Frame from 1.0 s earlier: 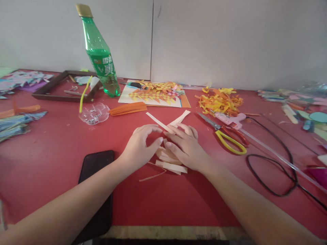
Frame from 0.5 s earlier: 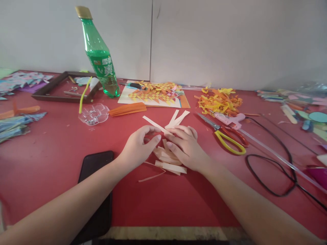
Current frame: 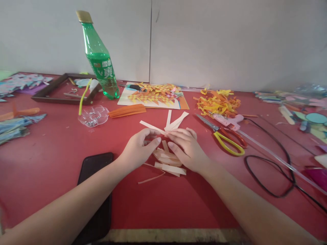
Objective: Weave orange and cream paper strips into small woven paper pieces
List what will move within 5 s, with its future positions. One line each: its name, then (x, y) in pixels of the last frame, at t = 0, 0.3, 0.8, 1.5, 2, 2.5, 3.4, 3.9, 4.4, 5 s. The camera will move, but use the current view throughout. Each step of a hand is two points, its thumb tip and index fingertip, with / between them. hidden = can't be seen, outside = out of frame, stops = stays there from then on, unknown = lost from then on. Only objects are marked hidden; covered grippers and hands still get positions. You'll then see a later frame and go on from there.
cream paper strip: (153, 127) (155, 124) (157, 139) (166, 163) (164, 148) (166, 141) (170, 139) (170, 138) (168, 137) (171, 128)
left hand: (159, 139)/(160, 136) (159, 136)/(152, 126) (152, 128)/(155, 127) (166, 141)/(161, 144) (165, 142)/(160, 141) (163, 138)/(164, 136) (163, 139)/(161, 135) (161, 136)/(159, 134) (159, 135)/(156, 135) (163, 144)/(162, 145)
right hand: (169, 142)/(164, 138) (172, 146)/(164, 138) (179, 152)/(165, 154) (171, 157)/(164, 160) (171, 156)/(172, 158) (172, 146)/(177, 144) (176, 140)/(180, 139) (179, 138)/(182, 137) (181, 133)/(178, 133) (173, 142)/(165, 133)

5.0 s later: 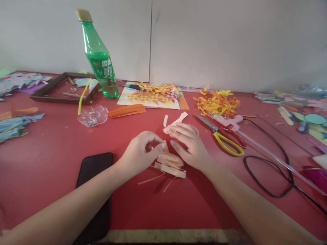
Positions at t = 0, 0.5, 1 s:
cream paper strip: (167, 154) (170, 136) (164, 156)
left hand: (163, 144)/(162, 145) (161, 138)/(161, 138) (167, 146)/(164, 143)
right hand: (173, 142)/(165, 133) (184, 145)/(179, 134) (178, 152)/(167, 147)

